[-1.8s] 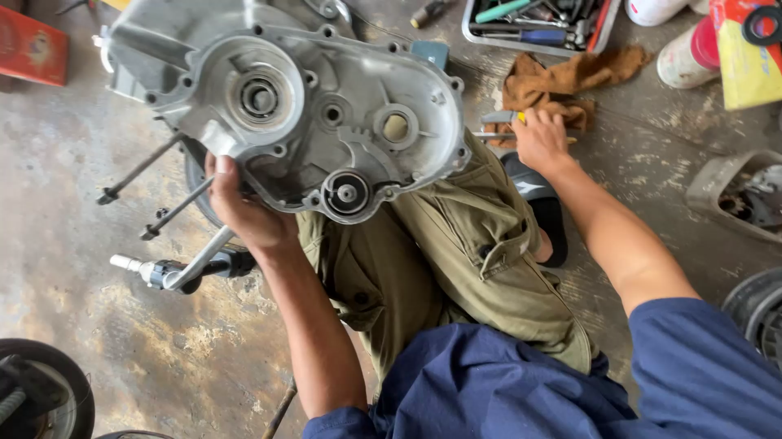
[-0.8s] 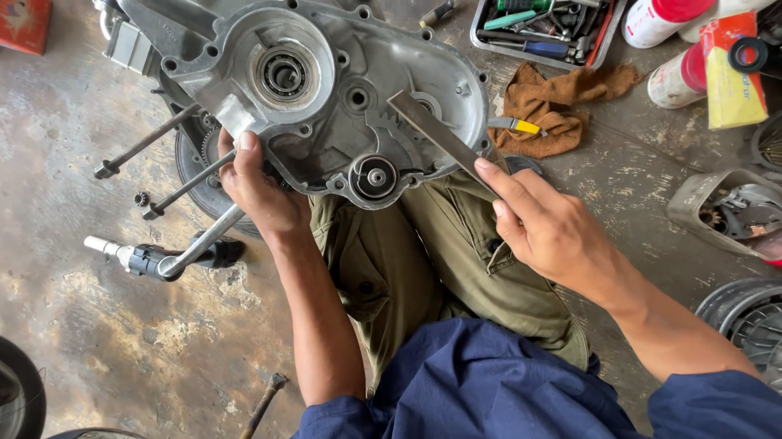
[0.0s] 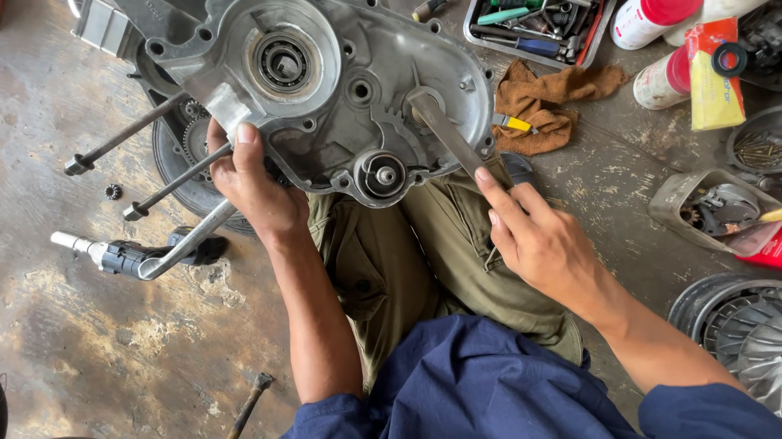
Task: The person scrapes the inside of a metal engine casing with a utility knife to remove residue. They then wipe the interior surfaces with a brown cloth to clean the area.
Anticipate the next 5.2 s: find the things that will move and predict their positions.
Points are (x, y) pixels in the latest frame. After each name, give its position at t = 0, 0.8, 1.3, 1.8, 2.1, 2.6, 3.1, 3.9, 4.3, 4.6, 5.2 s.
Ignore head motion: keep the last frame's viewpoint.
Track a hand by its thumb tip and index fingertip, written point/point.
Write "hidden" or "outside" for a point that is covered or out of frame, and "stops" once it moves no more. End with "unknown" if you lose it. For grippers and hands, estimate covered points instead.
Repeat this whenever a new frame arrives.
flat metal file with yellow and grey handle: (474, 165) (473, 154) (478, 173) (475, 157) (477, 164) (476, 159) (482, 168) (476, 168) (470, 171) (469, 172) (458, 179)
left hand: (244, 135)/(230, 96) (246, 127)/(230, 99) (251, 126)/(236, 103) (250, 128)/(234, 103) (250, 127)/(236, 104) (253, 136)/(235, 109) (251, 133)/(224, 105) (253, 134)/(223, 105) (251, 135)/(228, 104) (252, 135)/(229, 107) (251, 138)/(233, 116)
right hand: (496, 215)/(482, 170) (491, 201)/(467, 161) (494, 218)/(474, 179) (490, 206)/(469, 163) (495, 211)/(474, 169) (491, 205)/(469, 165) (496, 212)/(473, 172) (492, 211)/(470, 172) (482, 216)/(462, 175) (482, 213)/(462, 173) (472, 224)/(450, 181)

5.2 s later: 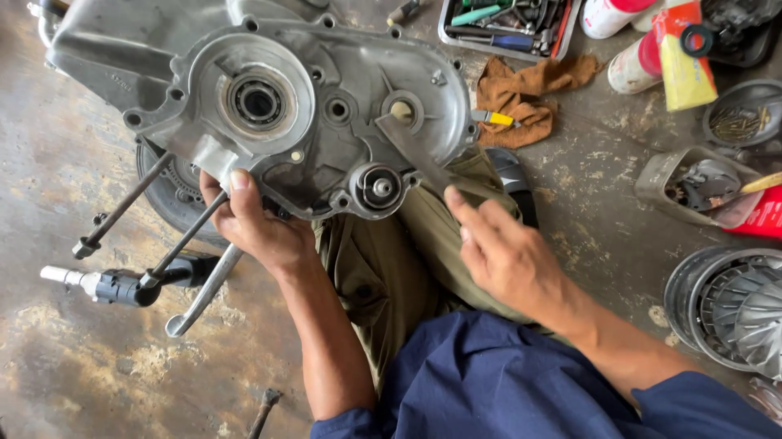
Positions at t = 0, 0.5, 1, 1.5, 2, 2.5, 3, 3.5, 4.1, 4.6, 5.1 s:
flat metal file with yellow and grey handle: (447, 187) (448, 187) (465, 170) (449, 169) (438, 181) (431, 194) (440, 175) (458, 158) (462, 160) (462, 151) (465, 152)
left hand: (234, 168)/(213, 146) (233, 167)/(213, 150) (236, 171)/(214, 151) (241, 169)/(219, 152) (243, 167)/(221, 148) (245, 167)/(220, 148) (245, 172)/(219, 148) (245, 174)/(220, 152) (248, 179)/(221, 155) (245, 184)/(217, 161) (248, 187)/(220, 163)
right hand: (466, 230)/(440, 189) (462, 232)/(444, 189) (475, 214)/(459, 171) (446, 220)/(445, 157) (433, 233)/(432, 166) (423, 250)/(424, 179) (433, 230)/(444, 159) (448, 212)/(451, 149) (457, 217)/(457, 152) (459, 204)/(456, 136) (456, 208)/(455, 136)

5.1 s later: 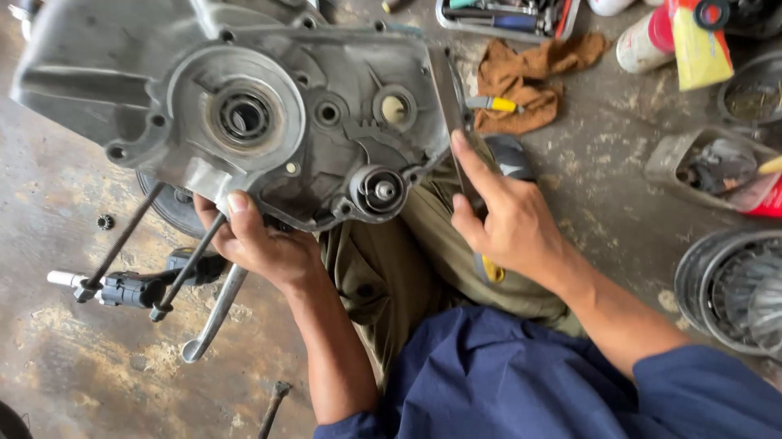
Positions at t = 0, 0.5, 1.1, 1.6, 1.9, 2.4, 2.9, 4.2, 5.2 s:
flat metal file with yellow and grey handle: (458, 146) (465, 155) (458, 147) (556, 89) hidden hidden outside outside outside
left hand: (232, 194)/(205, 169) (225, 189)/(194, 161) (223, 191)/(198, 164) (218, 191)/(202, 164) (219, 203)/(207, 151) (244, 203)/(214, 162) (244, 192)/(208, 169) (238, 195)/(204, 177) (250, 204)/(215, 176)
right hand: (451, 204)/(446, 131) (462, 218)/(449, 154) (456, 199)/(439, 133) (512, 192)/(540, 106) (575, 120)/(620, 45) (520, 111)/(497, 69) (451, 136)/(454, 100) (477, 157)/(452, 124) (465, 119)/(472, 79)

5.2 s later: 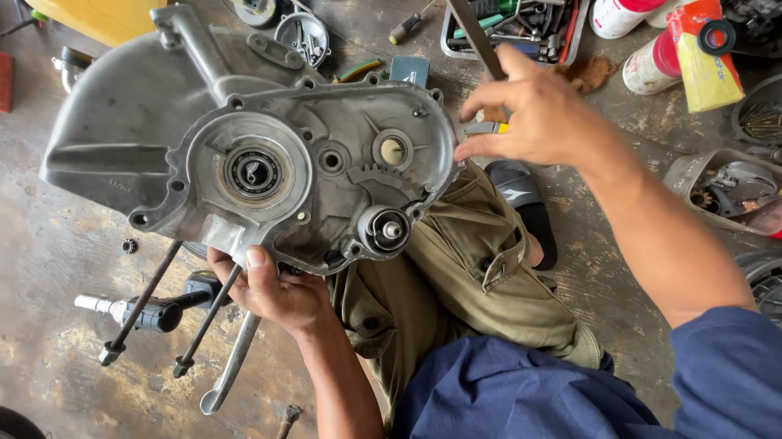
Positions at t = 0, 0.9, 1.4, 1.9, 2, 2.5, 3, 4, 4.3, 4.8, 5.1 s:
grey metal engine casing: (275, 160) (284, 158) (279, 154) (265, 153) (263, 152) stops
flat metal file with yellow and grey handle: (495, 73) (536, 112) (522, 104) stops
yellow utility knife: (499, 128) (499, 128) (495, 119) (610, 117) (594, 131) (567, 145) (524, 228) (482, 252) (477, 252) stops
left hand: (253, 253)/(222, 226) (241, 255)/(220, 201) (232, 232)/(210, 190) (205, 239)/(192, 193) (204, 238)/(194, 195) (201, 243)/(187, 205) (202, 236)/(184, 198) (203, 232)/(186, 192) (209, 233)/(190, 194) (209, 236)/(184, 191) (210, 240)/(186, 196)
right hand: (460, 157)/(465, 116) (546, 125)/(533, 123) (499, 127)/(507, 121) (537, 158)/(525, 142) (519, 177)/(517, 150) (502, 182)/(502, 167) (484, 227)/(496, 212) (460, 225)/(483, 219) (459, 221)/(480, 220) (457, 221)/(475, 224) (456, 221)/(476, 225)

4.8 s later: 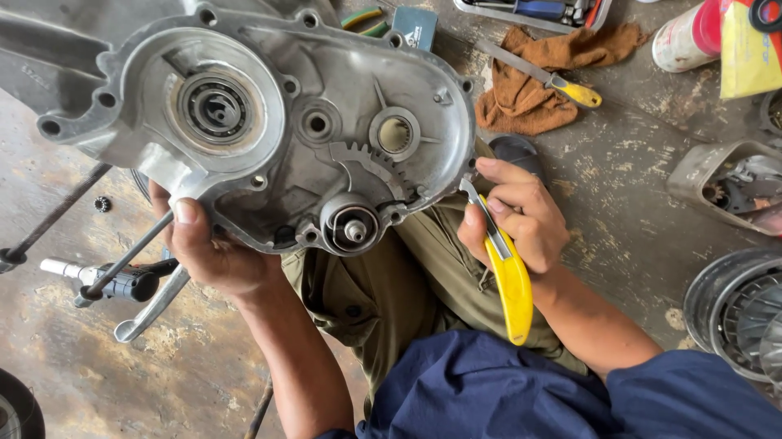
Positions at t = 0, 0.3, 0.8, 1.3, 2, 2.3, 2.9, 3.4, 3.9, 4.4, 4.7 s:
yellow utility knife: (503, 259) (501, 258) (502, 259) (538, 260) (576, 199) (578, 150) (573, 144) (576, 108) (572, 112) (559, 110) (563, 96)
left hand: (185, 199)/(158, 144) (187, 204)/(160, 150) (189, 208)/(162, 151) (187, 208)/(160, 150) (177, 199)/(166, 146) (182, 203)/(168, 152) (183, 201)/(170, 145) (180, 204)/(162, 150) (196, 217)/(155, 154) (197, 215)/(147, 155) (197, 223)/(175, 156)
right hand: (470, 204)/(489, 208) (469, 203)/(489, 209) (470, 201)/(491, 210) (496, 213)/(510, 211) (522, 188)/(543, 161) (524, 162)/(523, 139) (529, 164)/(529, 129) (508, 156)/(512, 113) (497, 169)/(505, 141) (487, 172)/(493, 149) (498, 173)/(494, 141)

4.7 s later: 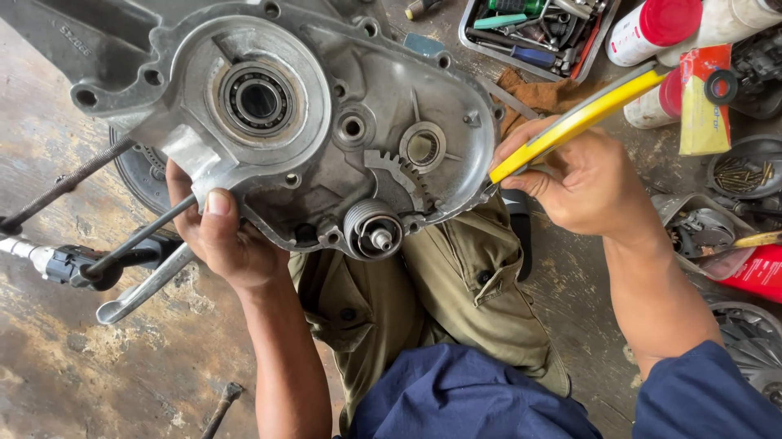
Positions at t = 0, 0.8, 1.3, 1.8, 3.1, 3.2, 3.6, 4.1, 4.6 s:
grey metal engine casing: (288, 99) (291, 98) (293, 100) (290, 112) (280, 122) (281, 121) (280, 123) (283, 118) (288, 115)
yellow utility knife: (572, 124) (559, 125) (551, 124) (555, 139) (572, 174) (576, 172) (560, 170) (539, 154) (531, 144)
left hand: (217, 202)/(198, 132) (217, 199)/(194, 130) (221, 202)/(196, 132) (217, 214)/(201, 143) (207, 215)/(198, 145) (209, 215)/(196, 146) (207, 217)/(190, 145) (210, 217)/(191, 140) (219, 213)/(207, 134)
right hand: (504, 188)/(505, 158) (496, 185)/(502, 164) (498, 188)/(500, 160) (502, 203)/(498, 183) (500, 217)/(506, 197) (504, 217)/(512, 197) (497, 218)/(498, 197) (491, 211)/(488, 186) (499, 204)/(486, 186)

